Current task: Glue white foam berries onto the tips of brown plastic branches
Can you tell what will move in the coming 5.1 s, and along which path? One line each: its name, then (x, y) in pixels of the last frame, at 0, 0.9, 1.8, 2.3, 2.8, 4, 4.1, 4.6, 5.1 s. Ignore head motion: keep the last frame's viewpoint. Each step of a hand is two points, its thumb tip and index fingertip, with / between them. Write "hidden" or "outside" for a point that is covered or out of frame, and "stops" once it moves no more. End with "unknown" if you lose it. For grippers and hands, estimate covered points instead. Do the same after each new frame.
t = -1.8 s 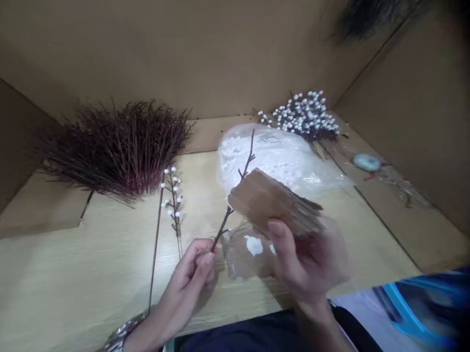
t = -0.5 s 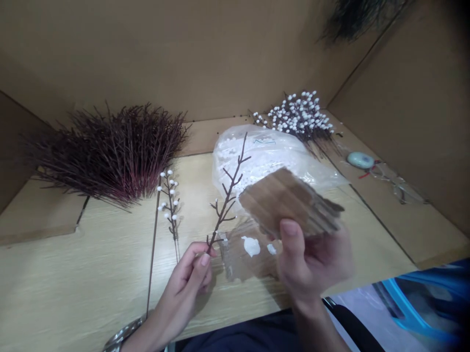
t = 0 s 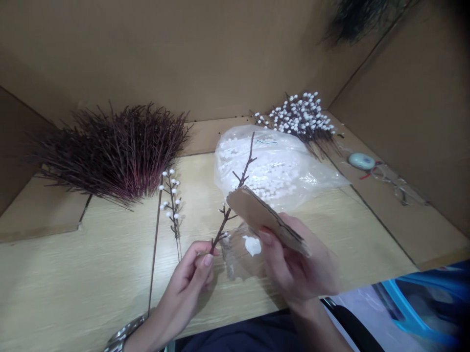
small cardboard glue applicator: (266, 219) (265, 217) (268, 216) (340, 220) (289, 196) (289, 198) (297, 196) (290, 197) (294, 195)
right hand: (264, 230)/(279, 212) (264, 227)/(273, 209) (265, 227)/(269, 217) (325, 234)/(352, 224) (292, 206)/(293, 209) (288, 212)/(293, 211) (294, 211)/(298, 209) (288, 210)/(293, 211) (293, 208)/(297, 208)

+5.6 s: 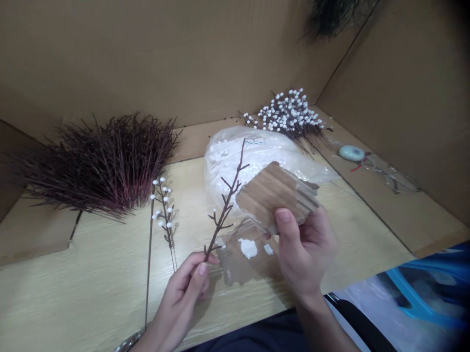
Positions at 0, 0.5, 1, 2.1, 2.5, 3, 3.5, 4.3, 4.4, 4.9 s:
small cardboard glue applicator: (276, 197) (289, 196) (287, 187) (280, 187) (277, 188) (287, 187) (301, 177) (274, 178) (274, 178) (281, 177)
right hand: (276, 210)/(279, 213) (288, 210)/(291, 212) (283, 207)/(287, 208) (280, 204)/(284, 206) (273, 206)/(277, 209) (280, 206)/(287, 208) (303, 186)/(309, 199) (282, 185)/(287, 193) (283, 184)/(285, 191) (285, 186)/(294, 198)

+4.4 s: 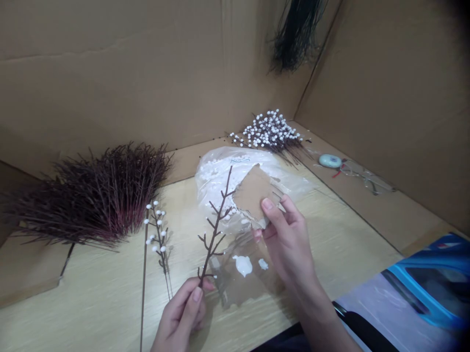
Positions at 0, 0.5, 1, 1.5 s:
small cardboard glue applicator: (256, 196) (261, 194) (290, 194) (278, 212)
right hand: (261, 201)/(268, 206) (264, 203)/(276, 212) (289, 204)/(293, 212) (270, 226)/(288, 221)

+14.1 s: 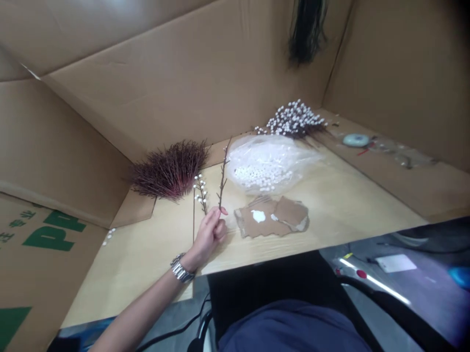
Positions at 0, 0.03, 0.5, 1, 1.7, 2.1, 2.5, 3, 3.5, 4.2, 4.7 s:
brown plastic branch: (223, 178) (221, 178) (217, 171) (221, 172) (242, 175) (241, 177) (245, 178) (247, 174) (249, 173) (250, 191) (246, 171)
white foam berry: hidden hidden hidden hidden (248, 204) (239, 200) (238, 200) (234, 202) (236, 204) (236, 207) (238, 202)
left hand: (221, 210)/(224, 216) (220, 209)/(224, 215) (221, 200)/(225, 206) (223, 198)/(229, 205) (226, 208)/(233, 210) (228, 209)/(234, 217) (230, 212)/(233, 216) (231, 213)/(232, 213) (232, 212)/(233, 213) (234, 213)/(236, 210) (233, 209)/(237, 211)

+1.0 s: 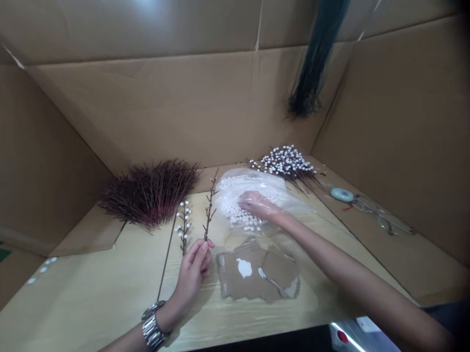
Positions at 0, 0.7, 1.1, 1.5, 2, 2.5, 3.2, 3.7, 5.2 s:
brown plastic branch: (210, 207) (233, 216) (232, 218) (236, 219) (239, 216) (241, 215) (240, 240) (239, 213) (238, 213)
white foam berry: hidden (237, 257) (226, 250) (225, 249) (220, 251) (222, 254) (221, 257) (225, 250) (223, 255)
left hand: (208, 242)/(213, 250) (210, 255)/(217, 258) (212, 257)/(217, 269) (213, 260)/(216, 268) (214, 263)/(216, 263) (215, 262)/(217, 263) (218, 264)/(221, 262) stops
right hand: (238, 204)/(240, 206) (238, 262)/(235, 255) (229, 255)/(225, 249) (226, 254)/(222, 246) (221, 254)/(217, 247) (222, 260)/(218, 248) (223, 263)/(221, 254) (227, 253)/(222, 246) (224, 261)/(220, 251)

